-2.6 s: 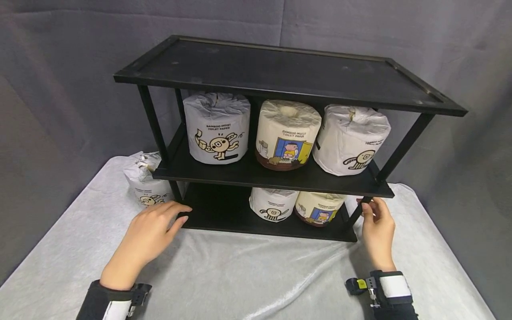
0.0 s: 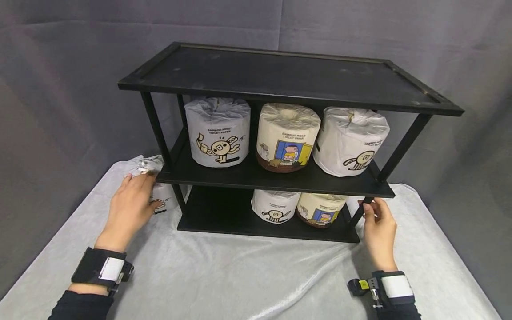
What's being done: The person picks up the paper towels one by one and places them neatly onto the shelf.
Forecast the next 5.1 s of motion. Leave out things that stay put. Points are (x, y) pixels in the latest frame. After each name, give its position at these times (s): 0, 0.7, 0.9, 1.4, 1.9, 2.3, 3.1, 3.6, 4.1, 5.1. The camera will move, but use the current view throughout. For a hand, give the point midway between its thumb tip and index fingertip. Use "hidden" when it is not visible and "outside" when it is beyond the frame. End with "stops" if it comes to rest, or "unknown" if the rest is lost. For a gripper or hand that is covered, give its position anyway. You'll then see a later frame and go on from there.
white wrapped toilet paper roll with cartoon print: (149, 186) (137, 190) (138, 193) (139, 209) (144, 218) (157, 226) (186, 227) (200, 228) (212, 223) (215, 213)
left hand: (165, 187) (154, 191) (154, 195) (152, 210) (157, 220) (168, 228) (196, 230) (209, 230) (219, 226) (226, 213)

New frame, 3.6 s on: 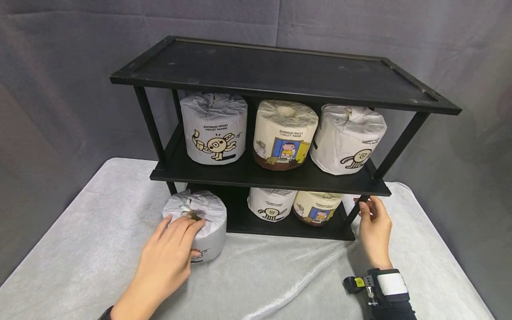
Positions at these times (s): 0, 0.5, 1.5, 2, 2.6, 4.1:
white wrapped toilet paper roll with cartoon print: (195, 227) (207, 222) (211, 211) (214, 202) (214, 193) (216, 189)
left hand: (205, 228) (215, 225) (222, 212) (225, 202) (224, 194) (227, 191)

